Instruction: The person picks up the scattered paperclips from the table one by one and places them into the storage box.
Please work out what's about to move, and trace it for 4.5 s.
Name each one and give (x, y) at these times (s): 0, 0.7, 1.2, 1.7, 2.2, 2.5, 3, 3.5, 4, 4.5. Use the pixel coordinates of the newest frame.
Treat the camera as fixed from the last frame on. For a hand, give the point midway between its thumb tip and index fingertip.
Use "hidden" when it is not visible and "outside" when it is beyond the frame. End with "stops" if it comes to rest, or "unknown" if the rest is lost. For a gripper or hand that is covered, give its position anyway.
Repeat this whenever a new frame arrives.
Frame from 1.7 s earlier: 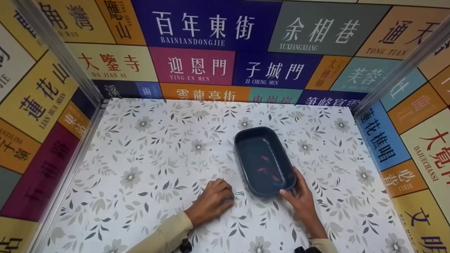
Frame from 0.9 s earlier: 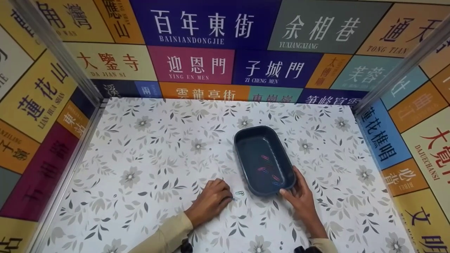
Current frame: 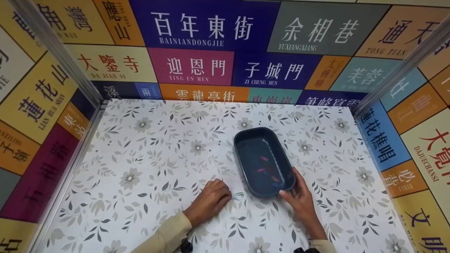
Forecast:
blue paperclip: (234, 197) (236, 189) (238, 185) (240, 180) (241, 171) (244, 168) (248, 162) (252, 154) (256, 151) (260, 152)
left hand: (235, 194) (236, 187) (238, 183) (241, 177) (242, 169) (245, 166) (250, 160) (253, 152) (257, 149) (261, 149)

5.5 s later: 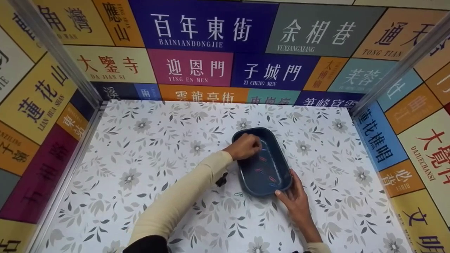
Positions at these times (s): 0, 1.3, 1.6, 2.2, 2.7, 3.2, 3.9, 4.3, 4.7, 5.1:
left hand: (265, 145) (264, 147) (264, 148) (268, 151) (273, 151) (273, 150) (266, 158) (262, 162) (254, 165) (247, 174)

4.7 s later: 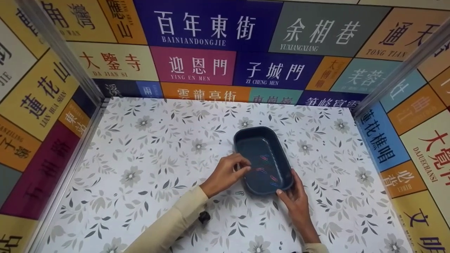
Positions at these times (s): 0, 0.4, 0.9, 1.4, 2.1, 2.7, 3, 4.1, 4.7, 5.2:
green paperclip: (240, 193) (240, 193) (240, 193) (240, 193) (240, 193) (240, 193) (240, 194) (241, 194) (243, 188) (244, 180)
left hand: (255, 164) (249, 173) (244, 179) (243, 184) (242, 188) (242, 190) (244, 190) (244, 189) (245, 185) (246, 176)

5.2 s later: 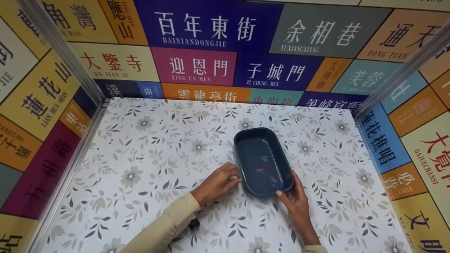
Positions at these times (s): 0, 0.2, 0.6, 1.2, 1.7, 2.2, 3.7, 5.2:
green paperclip: (244, 181) (247, 178) (251, 175) (260, 169) (264, 162) (268, 157) hidden hidden
left hand: (246, 177) (249, 175) (253, 172) (262, 166) (266, 158) (270, 153) (266, 150) (265, 139)

